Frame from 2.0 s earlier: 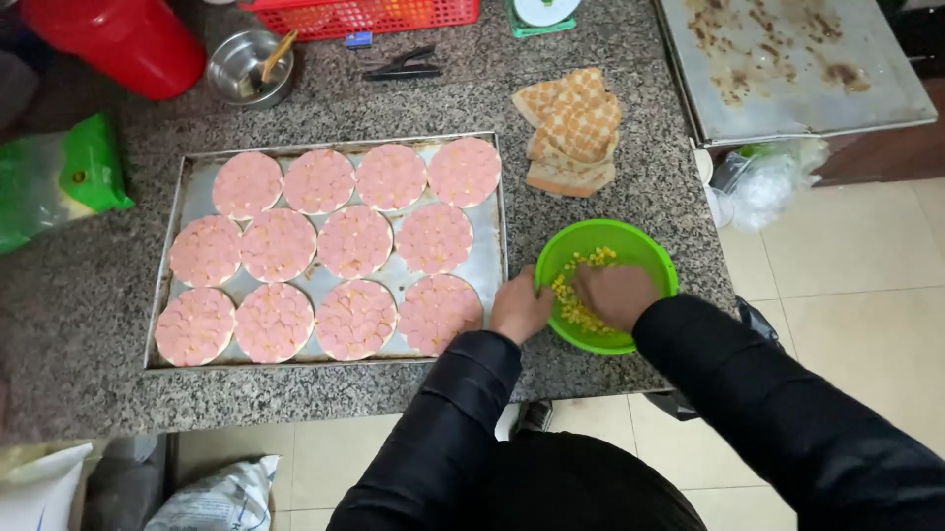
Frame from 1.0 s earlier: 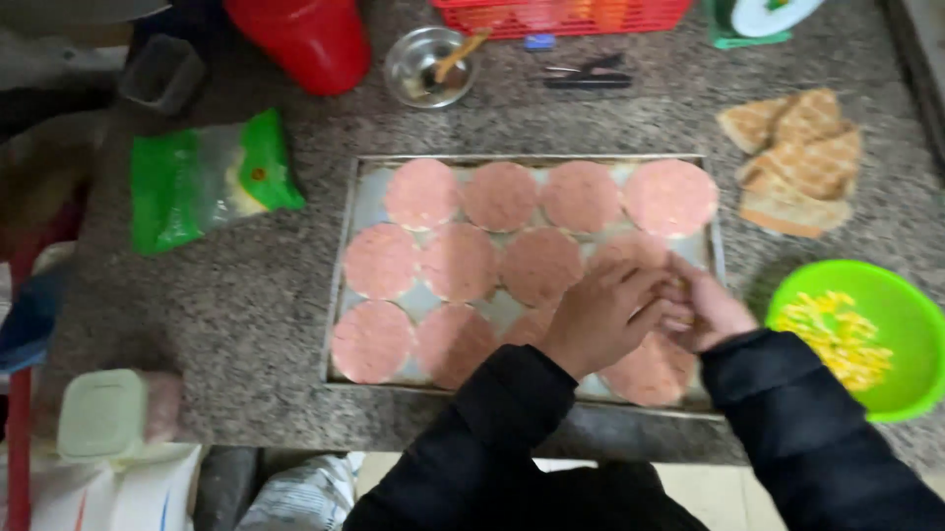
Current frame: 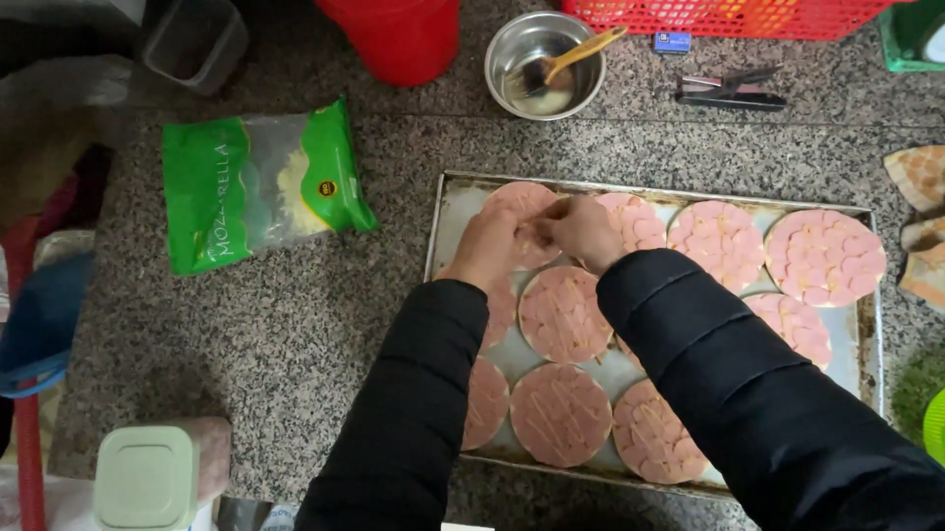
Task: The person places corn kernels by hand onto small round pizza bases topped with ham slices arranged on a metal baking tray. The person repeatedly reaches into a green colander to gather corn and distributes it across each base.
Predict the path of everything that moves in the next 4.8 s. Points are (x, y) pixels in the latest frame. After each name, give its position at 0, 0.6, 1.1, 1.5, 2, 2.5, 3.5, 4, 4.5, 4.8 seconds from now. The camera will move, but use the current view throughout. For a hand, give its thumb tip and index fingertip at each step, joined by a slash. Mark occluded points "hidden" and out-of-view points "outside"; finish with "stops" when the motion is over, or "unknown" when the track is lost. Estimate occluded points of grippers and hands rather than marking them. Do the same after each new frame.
left hand: (537, 207)/(542, 207) (520, 204)/(520, 201) (503, 209)/(506, 207) (501, 225)/(517, 215) (523, 212)/(530, 201) (503, 222)/(517, 196) (488, 227)/(494, 207) (559, 217)/(558, 205) (562, 206)/(556, 210) (559, 195)/(552, 199)
right hand: (531, 224)/(537, 222) (537, 214)/(534, 203) (547, 217)/(546, 207) (548, 214)/(541, 204) (543, 204)/(537, 206) (560, 199)/(553, 199) (550, 179)/(551, 190) (691, 234)/(678, 245) (688, 269)/(676, 282) (677, 267)/(667, 284)

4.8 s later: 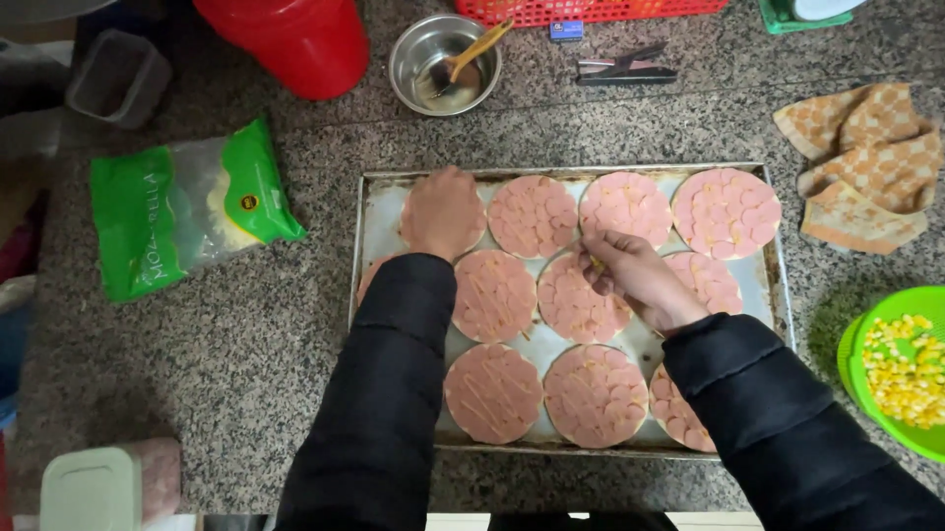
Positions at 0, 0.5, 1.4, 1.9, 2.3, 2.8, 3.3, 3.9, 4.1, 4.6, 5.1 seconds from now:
handful of corn kernels: hidden hidden hidden hidden (940, 369) (847, 306) (554, 218) (534, 216) (538, 214) (536, 215) (532, 210)
left hand: (478, 182)/(476, 188) (461, 204)/(458, 201) (873, 383)/(821, 318) (836, 367)/(806, 319) (870, 369)/(826, 314) (799, 330)/(790, 307) (551, 228)/(556, 207) (530, 180)/(530, 192) (524, 190)/(530, 185) (523, 221)/(523, 214) (521, 195)/(536, 183)
right hand: (582, 233)/(577, 252) (568, 239)/(562, 256) (863, 364)/(883, 361) (830, 368)/(831, 354) (921, 339)/(889, 336) (828, 266)/(851, 305) (553, 210)/(544, 215) (538, 206)/(534, 197) (545, 199)/(536, 190) (541, 199)/(530, 196) (542, 217)/(538, 206)

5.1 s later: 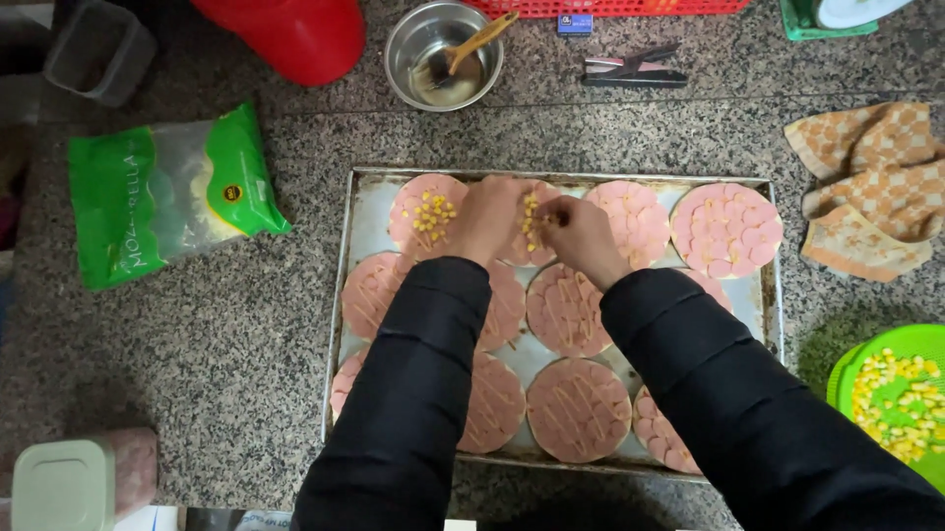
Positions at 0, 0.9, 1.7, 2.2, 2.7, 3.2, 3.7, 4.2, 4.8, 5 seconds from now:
handful of corn kernels: hidden hidden hidden hidden hidden hidden hidden (902, 367) (639, 235) (626, 227)
left hand: (520, 203)/(537, 191) (507, 211)/(521, 202) (593, 230)/(609, 219) (873, 386)/(861, 369) (834, 409)/(804, 351) (817, 390)/(798, 337) (853, 390)/(811, 331) (915, 394)/(902, 350) (637, 238)/(642, 222) (623, 228)/(627, 217)
right hand: (541, 226)/(538, 214) (560, 222)/(563, 214) (606, 225)/(581, 239) (895, 353)/(864, 353) (852, 371)/(844, 350) (810, 408)/(816, 393) (888, 356)/(864, 366) (899, 315)/(863, 332) (632, 233)/(623, 225) (616, 220)/(619, 217)

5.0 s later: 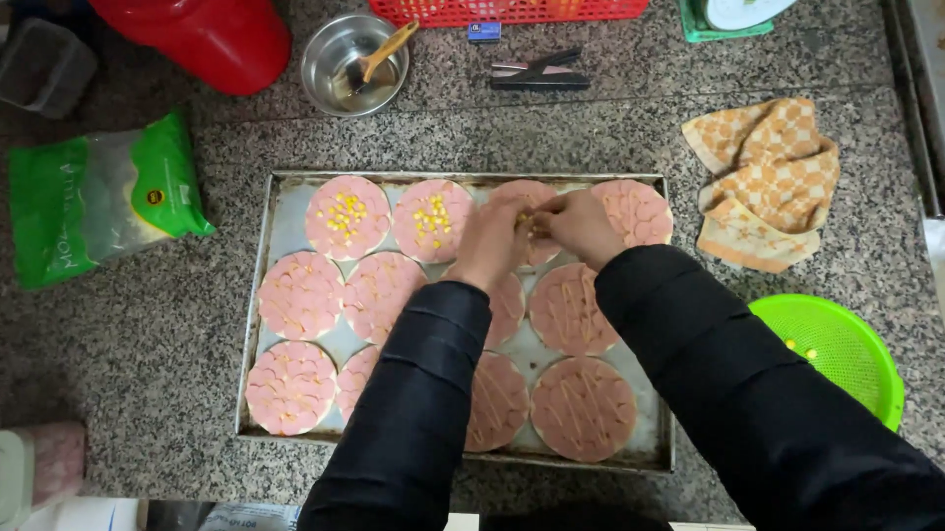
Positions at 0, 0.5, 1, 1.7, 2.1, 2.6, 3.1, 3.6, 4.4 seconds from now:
handful of corn kernels: (527, 223) (529, 214) (546, 216) (526, 218) stops
left hand: (528, 225)/(533, 214) (523, 204)/(541, 188) (541, 197)/(541, 193) (509, 222)/(515, 205) (512, 215)/(519, 213) (495, 215)/(507, 195) (542, 246)/(541, 245) (524, 223)/(531, 211) (707, 385)/(683, 335)
right hand: (524, 217)/(532, 214) (544, 200)/(538, 192) (543, 222)/(540, 212) (550, 231)/(547, 223) (545, 216)/(547, 209) (568, 209)/(556, 196) (544, 237)/(530, 225) (601, 224)/(594, 223) (698, 340)/(701, 317)

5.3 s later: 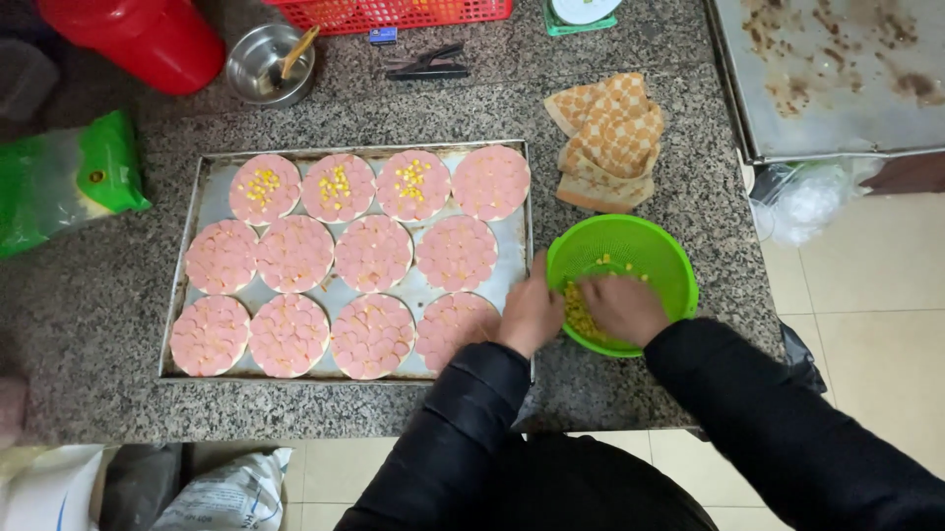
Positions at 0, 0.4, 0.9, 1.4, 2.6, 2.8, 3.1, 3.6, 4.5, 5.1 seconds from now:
handful of corn kernels: hidden hidden (576, 231) (490, 173) stops
left hand: (555, 291)/(545, 253) (554, 275)/(535, 242) (582, 244)/(578, 205) (501, 181)/(506, 166) (489, 192)/(496, 189) (489, 191)/(495, 181) (488, 193)/(492, 194) (483, 170)/(491, 166) (481, 182)/(496, 159) (482, 152)/(485, 152)
right hand: (576, 281)/(596, 312) (613, 256)/(613, 286) (569, 192)/(553, 216) (493, 175)/(495, 179) (509, 172)/(507, 170) (506, 178)/(506, 172) (509, 171)/(509, 170) (511, 169)/(516, 170) (512, 160)/(512, 160) (527, 159)/(519, 159)

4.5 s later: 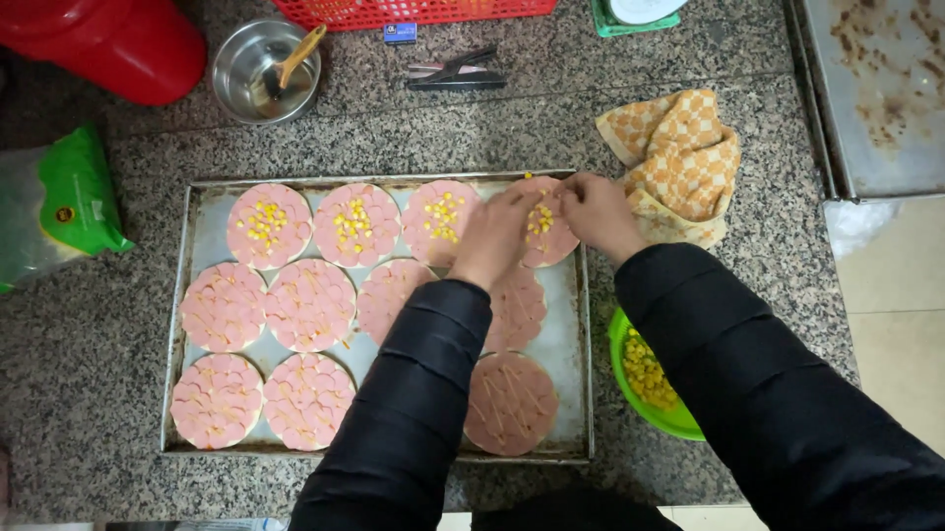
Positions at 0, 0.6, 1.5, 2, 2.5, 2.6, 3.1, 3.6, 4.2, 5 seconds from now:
left hand: (526, 224)/(543, 197) (520, 180)/(523, 180) (520, 200)/(527, 197) (581, 250)/(580, 237) (552, 255)/(548, 258) (535, 223)/(531, 228) (506, 218)/(518, 206) (617, 367)/(592, 315) (628, 382)/(607, 324) (609, 397)/(576, 336)
right hand: (559, 195)/(555, 191) (578, 196)/(566, 192) (565, 200)/(564, 201) (572, 233)/(554, 228) (561, 263)/(552, 256) (576, 259)/(564, 252) (704, 292)/(684, 282) (629, 321)/(639, 298) (626, 362)/(646, 352) (695, 309)/(683, 302)

